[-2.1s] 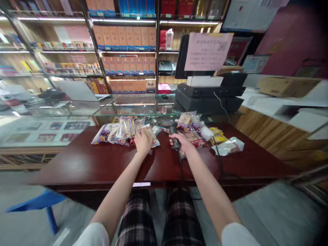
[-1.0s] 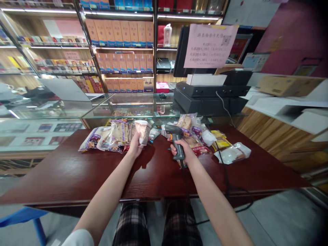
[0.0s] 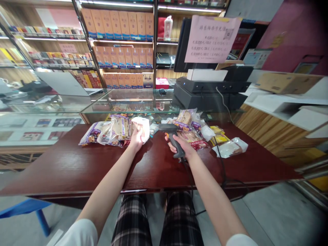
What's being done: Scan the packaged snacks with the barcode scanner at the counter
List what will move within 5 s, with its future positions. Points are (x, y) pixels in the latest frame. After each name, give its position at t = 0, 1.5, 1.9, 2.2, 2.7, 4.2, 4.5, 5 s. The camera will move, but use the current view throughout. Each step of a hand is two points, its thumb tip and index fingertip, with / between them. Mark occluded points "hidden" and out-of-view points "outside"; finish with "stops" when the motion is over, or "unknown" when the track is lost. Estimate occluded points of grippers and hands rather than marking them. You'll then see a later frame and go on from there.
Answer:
dark gray barcode scanner: (174, 137) (176, 135) (179, 134) (176, 136) (179, 130) (173, 137) stops
wrapped triangular sandwich: (141, 128) (119, 118) (108, 120) (106, 123) stops
left hand: (142, 127)/(142, 124) (120, 125)/(116, 116) (121, 125)/(102, 118) (145, 132)/(147, 125) (153, 138)/(150, 135) (142, 134)/(145, 124) stops
right hand: (173, 136)/(169, 135) (175, 133)/(170, 134) (178, 132)/(172, 135) (174, 134)/(171, 137) (178, 129)/(172, 130) (173, 134)/(165, 137) (172, 135)/(166, 139) (171, 137)/(168, 138)

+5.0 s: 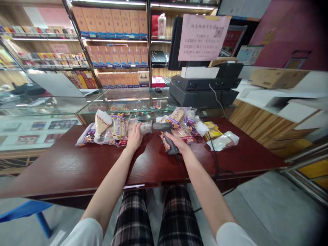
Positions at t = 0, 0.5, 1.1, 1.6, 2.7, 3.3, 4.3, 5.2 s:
dark gray barcode scanner: (167, 135) (169, 134) (170, 133) (173, 131) (179, 128) (172, 133) (173, 131) (183, 126)
small teal-edged snack packet: (146, 128) (139, 126) (139, 127) (131, 126) (130, 130) stops
small teal-edged snack packet: (166, 141) (166, 141) (166, 141) (166, 141) (156, 136) (138, 123) (140, 123) (143, 130)
left hand: (139, 134)/(141, 123) (141, 134)/(135, 125) (148, 137)/(145, 129) (141, 135)/(139, 129) (155, 143)/(156, 136) (135, 126)/(135, 125) (138, 126)/(137, 121) (148, 135)/(151, 131)
right hand: (166, 133)/(164, 134) (168, 130)/(163, 134) (170, 129)/(163, 134) (173, 128)/(165, 132) (180, 125)/(172, 129) (174, 130)/(168, 130) (173, 129)/(169, 130) (184, 122)/(178, 126)

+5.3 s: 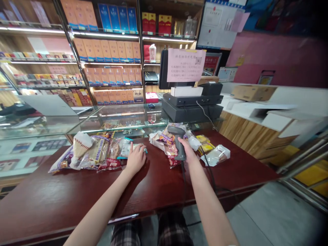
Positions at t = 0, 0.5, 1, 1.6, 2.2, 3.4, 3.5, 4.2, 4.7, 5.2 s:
dark gray barcode scanner: (179, 140) (188, 138) (188, 138) (183, 141) (164, 140) (165, 140) (166, 140) (167, 138) (167, 139) (169, 137)
purple-trimmed bread bag: (173, 128) (171, 132) (168, 134) (146, 135) (134, 135) (138, 135) (138, 135) (128, 136) (106, 136) (107, 140)
left hand: (144, 153)/(147, 148) (171, 137)/(164, 130) (167, 137)/(164, 135) (141, 139)/(145, 137) (125, 138)/(134, 136) (128, 138)/(135, 135) (131, 138)/(137, 135) (132, 142)/(127, 136) (116, 141)/(111, 134) (136, 141)/(135, 137)
right hand: (178, 137)/(173, 140) (188, 135)/(181, 138) (190, 134)/(183, 137) (186, 136)/(177, 141) (160, 138)/(160, 139) (163, 137)/(159, 141) (164, 136)/(159, 139) (166, 135)/(161, 138) (165, 135)/(160, 138) (168, 134)/(163, 137)

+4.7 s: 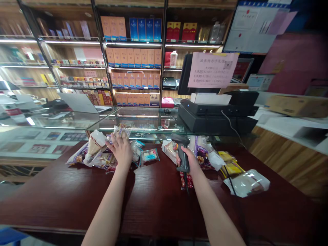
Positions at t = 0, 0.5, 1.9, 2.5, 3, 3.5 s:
dark gray barcode scanner: (182, 150) (185, 149) (194, 147) (190, 148) (188, 149) (187, 150)
left hand: (128, 144)/(124, 136) (147, 147)/(147, 142) (169, 166)/(175, 156) (169, 166)/(173, 160) (164, 162)/(166, 163) (161, 162)/(169, 159)
right hand: (181, 146)/(174, 148) (185, 145)/(178, 147) (193, 144)/(186, 144) (188, 144)/(183, 146) (186, 145)/(180, 147) (185, 146)/(180, 148)

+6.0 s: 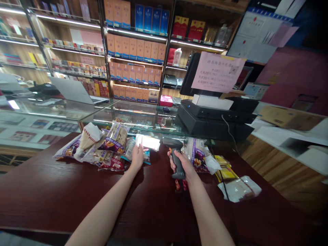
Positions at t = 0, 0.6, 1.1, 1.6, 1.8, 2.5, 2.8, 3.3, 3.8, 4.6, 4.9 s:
dark gray barcode scanner: (176, 156) (175, 156) (178, 154) (180, 153) (186, 151) (183, 152) (179, 154) (185, 152) (168, 156) (170, 157) (167, 158)
wrapped triangular sandwich: (148, 142) (147, 143) (136, 137) (140, 139) stops
red-trimmed bread bag: (179, 178) (179, 178) (179, 178) (179, 178) (179, 178) (179, 178) (168, 174) (158, 160) (151, 159) (141, 154) (139, 153)
left hand: (143, 142)/(144, 143) (142, 143)/(143, 140) (135, 147)/(141, 141) (141, 152)/(143, 143) (148, 155)/(152, 144) (155, 158)/(157, 152) (163, 166)/(161, 154) (152, 152)/(152, 140) (149, 150)/(146, 140) (140, 141)/(147, 144) unknown

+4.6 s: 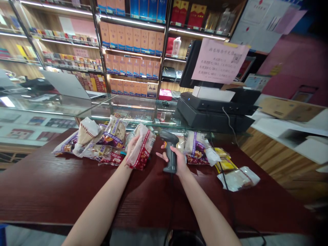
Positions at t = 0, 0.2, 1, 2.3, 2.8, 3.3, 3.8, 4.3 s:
dark gray barcode scanner: (170, 150) (167, 151) (166, 152) (169, 151) (177, 148) (195, 143) (199, 143) (204, 144)
pastry in clear and white wrapper: (180, 143) (180, 143) (180, 143) (180, 143) (180, 143) (180, 143) (180, 143) (173, 146)
right hand: (171, 147)/(166, 146) (167, 149)/(163, 148) (165, 150)/(161, 149) (168, 148)/(165, 147) (176, 143)/(173, 143) (196, 139)/(189, 139) unknown

